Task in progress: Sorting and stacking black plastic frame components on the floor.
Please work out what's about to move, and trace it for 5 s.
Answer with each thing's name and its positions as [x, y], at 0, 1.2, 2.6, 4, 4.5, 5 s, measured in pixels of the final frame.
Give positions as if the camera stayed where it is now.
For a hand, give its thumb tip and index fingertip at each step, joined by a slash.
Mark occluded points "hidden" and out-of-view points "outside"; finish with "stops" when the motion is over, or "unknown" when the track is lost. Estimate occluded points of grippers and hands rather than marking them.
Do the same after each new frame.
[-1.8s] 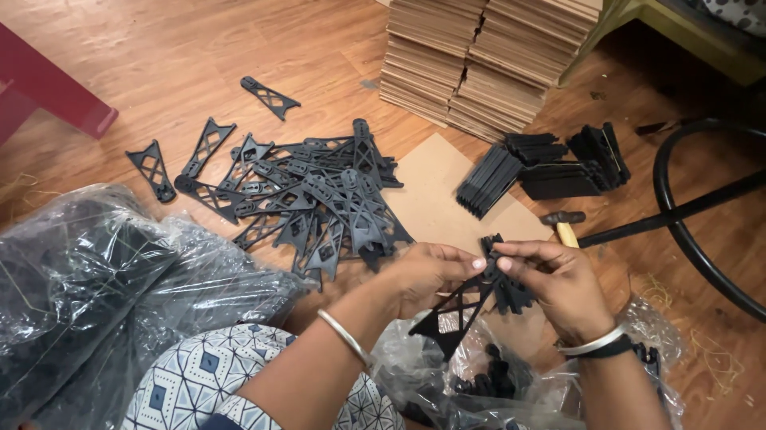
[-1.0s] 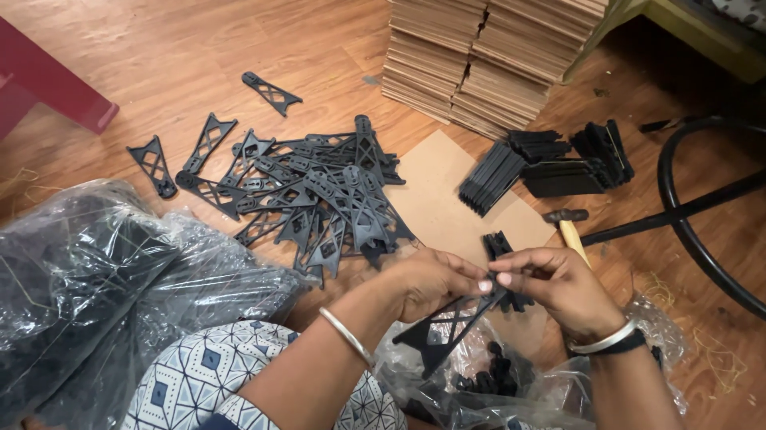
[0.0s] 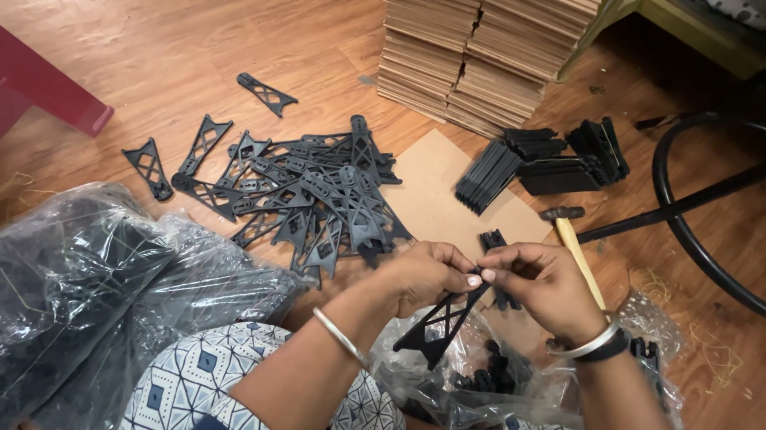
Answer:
black plastic lattice frame: [442, 320] [414, 255] [411, 192] stops
black plastic lattice frame: hidden [499, 266] [422, 256] [448, 301] [446, 307] [452, 316]
left hand: [477, 282]/[474, 274] [404, 214]/[395, 207] [433, 211]/[441, 209] [473, 263]/[483, 272] [476, 270]/[485, 279] [492, 274]/[489, 281]
right hand: [489, 276]/[484, 264] [481, 277]/[499, 263] [429, 365]/[434, 344] [496, 253]/[493, 232] [497, 252]/[485, 243] [502, 261]/[491, 253]

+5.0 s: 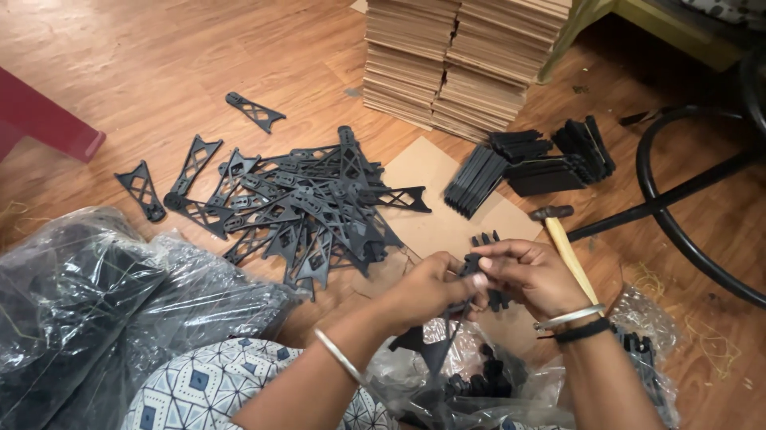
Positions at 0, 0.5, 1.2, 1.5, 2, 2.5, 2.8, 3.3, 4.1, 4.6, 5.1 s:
black plastic lattice frame: [443, 320] [445, 303] [447, 287] [452, 291] [454, 304] [452, 315] [436, 297] [352, 199] hidden hidden hidden
black plastic lattice frame: hidden hidden hidden hidden hidden hidden hidden [501, 269] [423, 266] [434, 303] [457, 320]
left hand: [479, 276]/[477, 283] [466, 266]/[464, 263] [453, 247]/[456, 247] [457, 254]/[454, 252] [449, 258]/[448, 259] [467, 282]/[453, 278] [445, 253]/[432, 256] [403, 216]/[370, 212] [424, 213]/[426, 199] [439, 223]/[459, 259] [475, 247]/[497, 290]
right hand: [489, 262]/[478, 254] [476, 261]/[468, 246] [471, 262]/[463, 258] [468, 263]/[467, 256] [464, 266]/[466, 262] [454, 282]/[447, 271] [468, 275]/[464, 254] [498, 304]/[525, 296] [459, 394]/[445, 349] [527, 267]/[525, 264] [499, 272]/[488, 257]

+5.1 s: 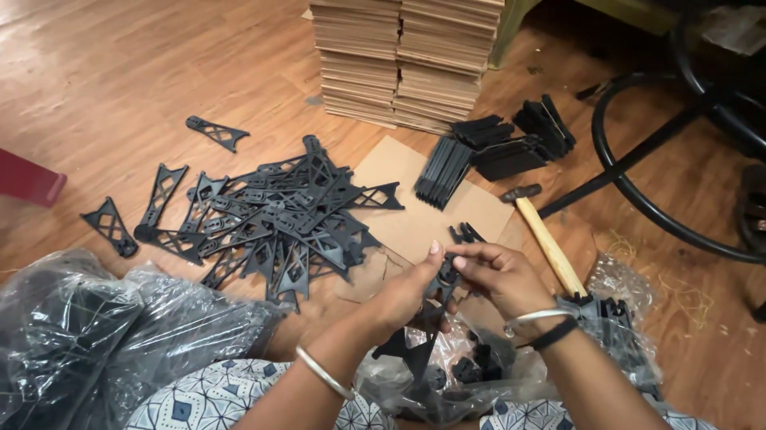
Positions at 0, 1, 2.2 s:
black plastic lattice frame: [427, 317] [432, 307] [438, 294]
left hand: [433, 245]/[461, 283] [449, 275]/[445, 274] [416, 265]/[422, 264]
right hand: [462, 266]/[451, 252] [455, 267]/[450, 257] [464, 273]/[469, 263]

